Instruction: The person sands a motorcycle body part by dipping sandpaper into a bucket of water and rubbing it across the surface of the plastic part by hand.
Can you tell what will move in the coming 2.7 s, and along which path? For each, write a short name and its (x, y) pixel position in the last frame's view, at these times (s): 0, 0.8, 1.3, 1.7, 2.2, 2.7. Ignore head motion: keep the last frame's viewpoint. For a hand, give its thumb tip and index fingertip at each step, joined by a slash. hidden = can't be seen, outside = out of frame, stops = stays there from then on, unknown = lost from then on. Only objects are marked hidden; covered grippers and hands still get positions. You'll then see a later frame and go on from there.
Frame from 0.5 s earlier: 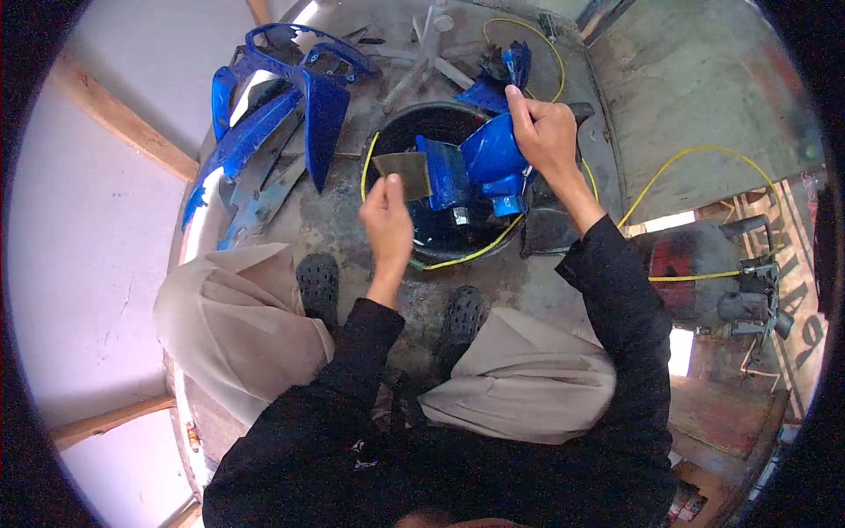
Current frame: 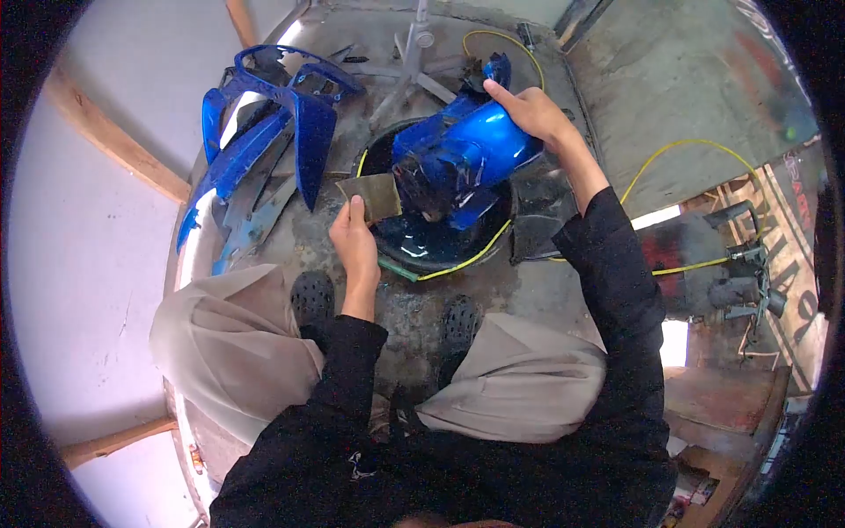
blue plastic motorcycle fender: (469, 153) (474, 172) (462, 178) (473, 158) (484, 143) (502, 98)
sandpaper piece: (374, 197) (406, 209) (407, 211) (392, 202) (366, 200) (372, 99)
left hand: (355, 196)/(370, 191) (399, 206)/(416, 206) (398, 208)/(416, 208) (374, 202)/(389, 195) (343, 199)/(358, 190) (341, 104)/(365, 88)
right hand: (488, 82)/(510, 124) (501, 126)/(511, 120) (461, 223)/(464, 164) (495, 136)/(516, 116) (578, 102)/(584, 129) (607, 131)/(593, 131)

